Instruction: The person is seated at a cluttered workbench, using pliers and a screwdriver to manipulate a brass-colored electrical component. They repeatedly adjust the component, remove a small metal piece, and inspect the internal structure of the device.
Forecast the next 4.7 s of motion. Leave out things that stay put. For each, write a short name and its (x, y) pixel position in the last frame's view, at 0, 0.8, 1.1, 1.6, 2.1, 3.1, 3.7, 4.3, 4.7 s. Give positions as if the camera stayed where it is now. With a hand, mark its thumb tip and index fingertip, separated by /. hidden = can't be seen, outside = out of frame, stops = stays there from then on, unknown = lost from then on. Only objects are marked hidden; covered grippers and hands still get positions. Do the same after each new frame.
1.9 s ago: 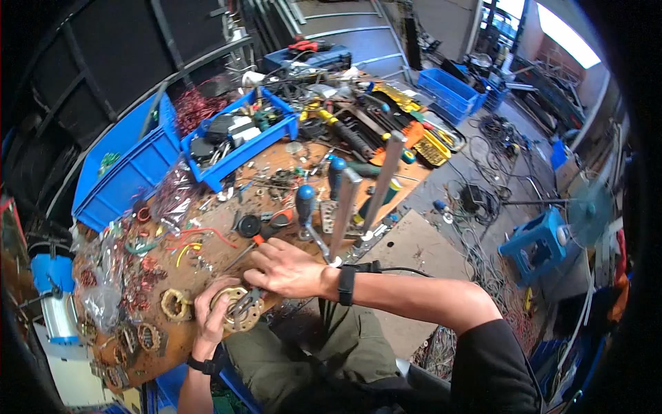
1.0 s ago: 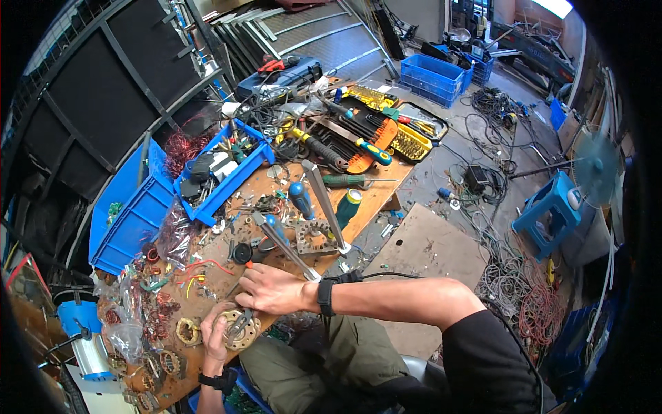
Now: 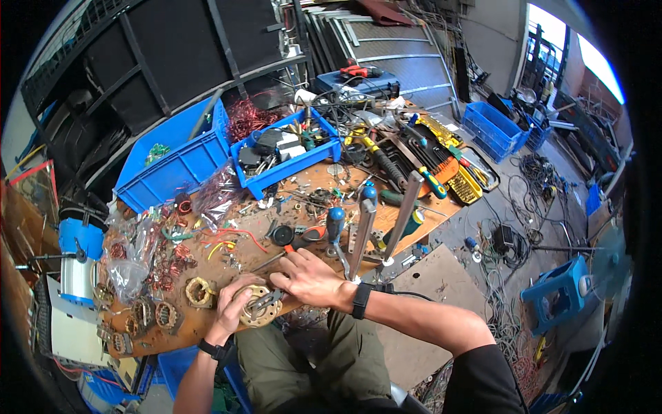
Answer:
brass-colored round motor: (258, 305) (262, 304) (262, 304) (262, 304) (262, 304) (264, 302) (265, 300) stops
pliers with red and black handles: (272, 298) (279, 295) (280, 294) (281, 294) (282, 292) (287, 290) (289, 288) (290, 285) (294, 283)
left hand: (250, 291)/(260, 283) (253, 291)/(265, 281) (254, 290)/(266, 281) (255, 289)/(266, 280) (255, 288)/(267, 279) (258, 288)/(270, 279) (259, 286)/(271, 278) stops
right hand: (286, 288)/(281, 278) (292, 285)/(286, 276) (292, 286)/(287, 275) (292, 284)/(286, 275) (295, 282)/(288, 273) (299, 278)/(291, 273) (300, 278)/(292, 271) (299, 285)/(295, 272) (302, 280)/(296, 268)

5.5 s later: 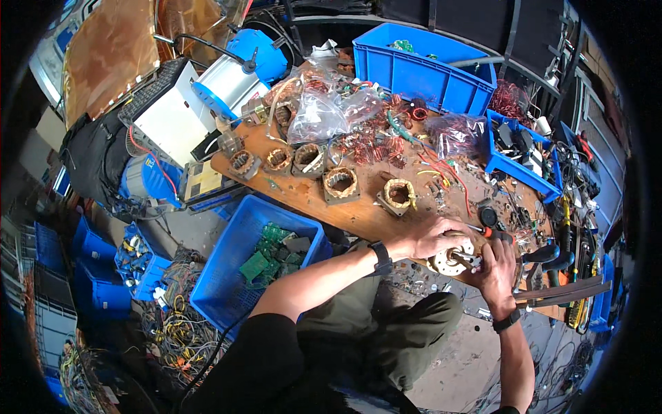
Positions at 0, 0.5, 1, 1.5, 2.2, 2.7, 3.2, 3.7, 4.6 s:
pliers with red and black handles: (474, 263) (468, 263) (464, 264) (465, 263) (456, 258) (453, 256) (450, 251) stops
left hand: (465, 242)/(468, 239) (461, 241)/(466, 240) (461, 240)/(466, 240) (459, 239)/(464, 240) (456, 238)/(458, 237) (452, 236)/(453, 235) (443, 225)/(447, 218) (398, 266)/(394, 264) (390, 284)/(392, 285)
right hand: (472, 268)/(485, 256) (470, 267)/(482, 255) (471, 268)/(481, 256) (472, 265)/(480, 255) (463, 262)/(474, 249) (468, 258)/(472, 250) (464, 252)/(468, 243) (462, 256)/(467, 249) (461, 256)/(466, 250)

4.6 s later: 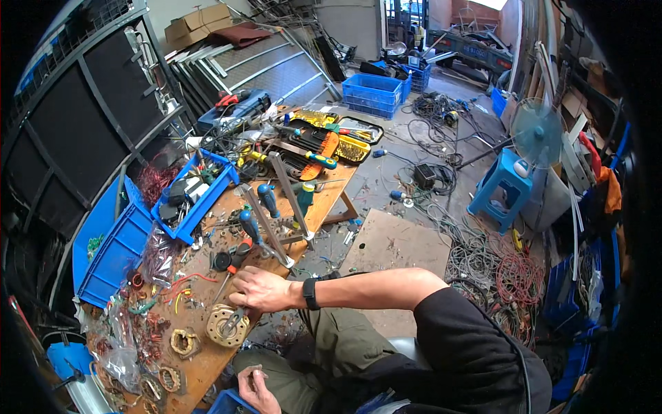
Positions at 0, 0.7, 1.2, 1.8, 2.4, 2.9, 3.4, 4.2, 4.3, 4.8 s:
left hand: (256, 370)/(259, 367) (252, 369)/(249, 364) (231, 364)/(222, 359) (228, 365)/(219, 359) (230, 370)/(222, 364) (227, 367)/(219, 361) (200, 360)/(191, 351) (174, 245)/(173, 239) (182, 240)/(179, 234) (206, 245)/(202, 234)

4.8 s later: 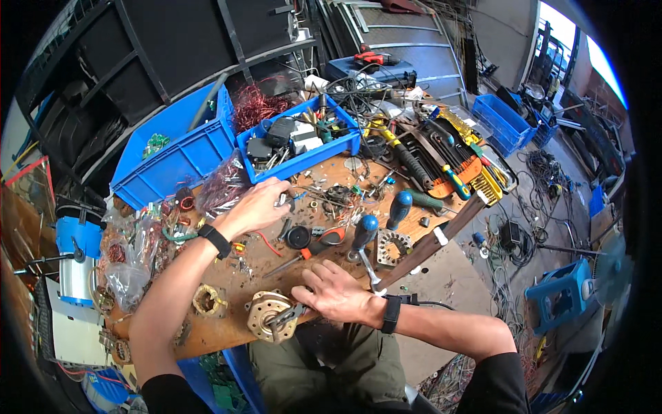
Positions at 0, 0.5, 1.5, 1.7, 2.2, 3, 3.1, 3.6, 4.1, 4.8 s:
pliers with red and black handles: (295, 312) (296, 314) (300, 305) (318, 307) (322, 274) (312, 283) stops
black plastic disc with holes: (338, 195) (340, 196) (224, 306) (232, 333) (255, 354) (305, 375) (306, 376) (325, 366) (386, 346) (479, 321)
left hand: (288, 207)/(289, 193) (337, 204)/(344, 183) (218, 305)/(222, 289) (226, 335)/(229, 324) (249, 356)/(243, 343) (299, 375)/(298, 364) (301, 376)/(300, 365) (309, 368)/(315, 353) (326, 372)/(325, 353) (274, 366)/(273, 353)
right hand: (309, 299)/(301, 290) (311, 301)/(300, 291) (315, 303)/(313, 288) (332, 304)/(329, 290) (328, 285)/(337, 259) (365, 328)/(367, 324) (367, 328)/(369, 325) (344, 366)/(338, 361) (403, 348)/(395, 343) (488, 326)/(494, 317)

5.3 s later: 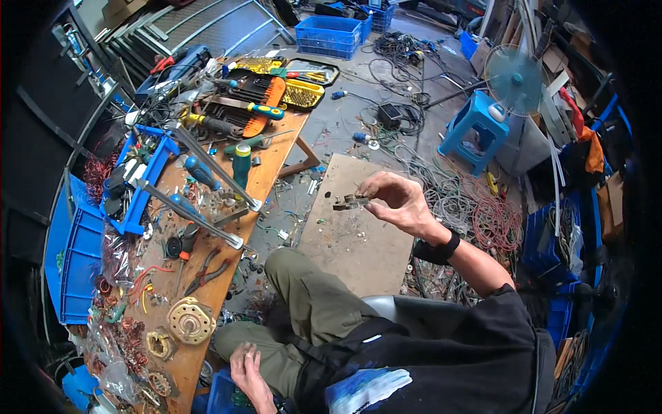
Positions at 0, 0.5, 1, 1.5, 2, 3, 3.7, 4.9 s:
black plastic disc with holes: (350, 202) (304, 185) (284, 177) (284, 238) (287, 263) (518, 196) (503, 206) hidden
left hand: (247, 355)/(242, 345) (249, 357)/(244, 349) (252, 360)/(247, 353) (277, 303)/(260, 284) (287, 282)/(269, 261) (259, 313)/(253, 302) (282, 265)/(278, 258) (270, 265)/(268, 265)
right hand: (370, 209)/(367, 195) (320, 188)/(320, 180) (297, 176)/(299, 173) (303, 236)/(299, 238) (306, 259)/(297, 254) (519, 197)/(518, 196) (505, 211)/(504, 208) (487, 192)/(488, 190)

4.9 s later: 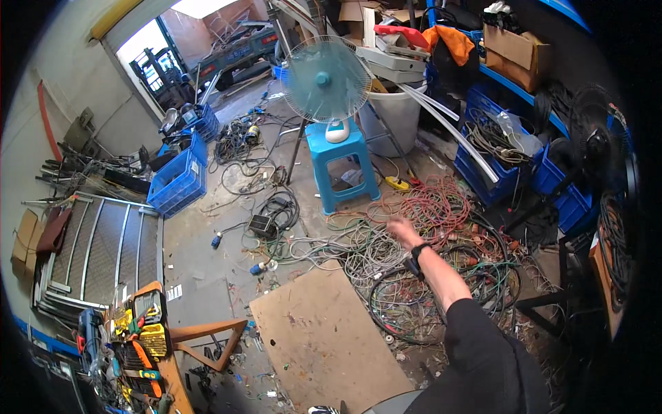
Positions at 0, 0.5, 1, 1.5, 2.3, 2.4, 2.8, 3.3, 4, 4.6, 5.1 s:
right hand: (389, 222)/(389, 215) (377, 304)/(377, 299) (290, 383)/(283, 377) outside outside outside outside outside unknown

